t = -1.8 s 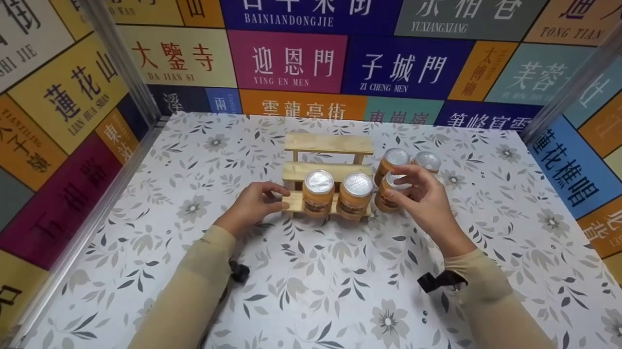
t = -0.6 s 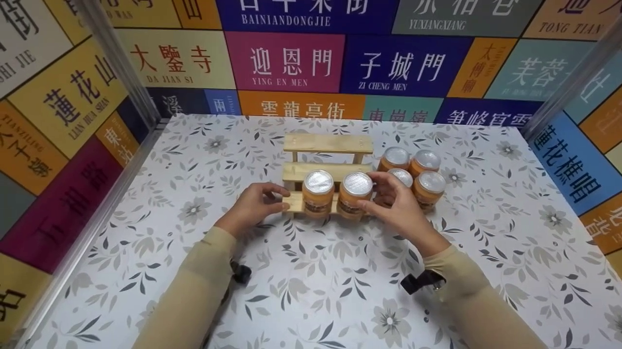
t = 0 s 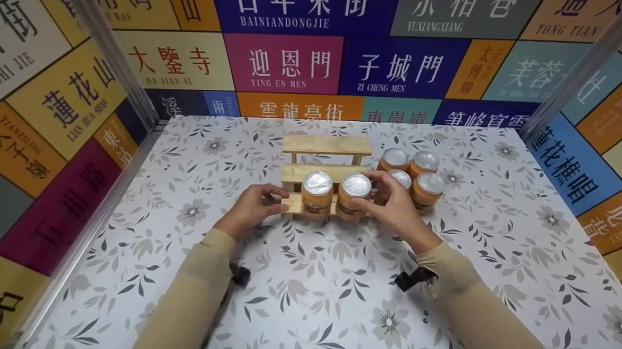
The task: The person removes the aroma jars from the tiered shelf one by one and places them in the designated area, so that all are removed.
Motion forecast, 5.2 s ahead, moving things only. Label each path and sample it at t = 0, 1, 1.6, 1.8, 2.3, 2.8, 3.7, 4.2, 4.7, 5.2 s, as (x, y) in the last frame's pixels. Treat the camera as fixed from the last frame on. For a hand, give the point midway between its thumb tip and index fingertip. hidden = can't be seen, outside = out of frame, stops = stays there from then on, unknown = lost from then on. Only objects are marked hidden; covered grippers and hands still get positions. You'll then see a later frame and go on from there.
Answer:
orange jar with silver lid: (354, 196) (371, 202) (381, 209) (387, 209) (394, 215) (392, 222) stops
right hand: (364, 183) (381, 190) (393, 197) (398, 198) (404, 204) (403, 211) (391, 190) (360, 184) (332, 182) (325, 180)

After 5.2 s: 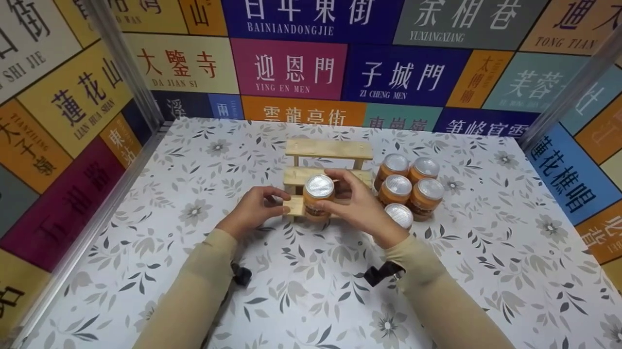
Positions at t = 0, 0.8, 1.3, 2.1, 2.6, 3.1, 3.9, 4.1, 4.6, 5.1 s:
orange jar with silver lid: (319, 198) (319, 199) (325, 200) (364, 190) (395, 181) (422, 187) (437, 199) (439, 204) (431, 223) (428, 229)
right hand: (327, 183) (325, 186) (331, 188) (374, 176) (404, 167) (432, 171) (450, 182) (451, 189) (442, 209) (439, 216)

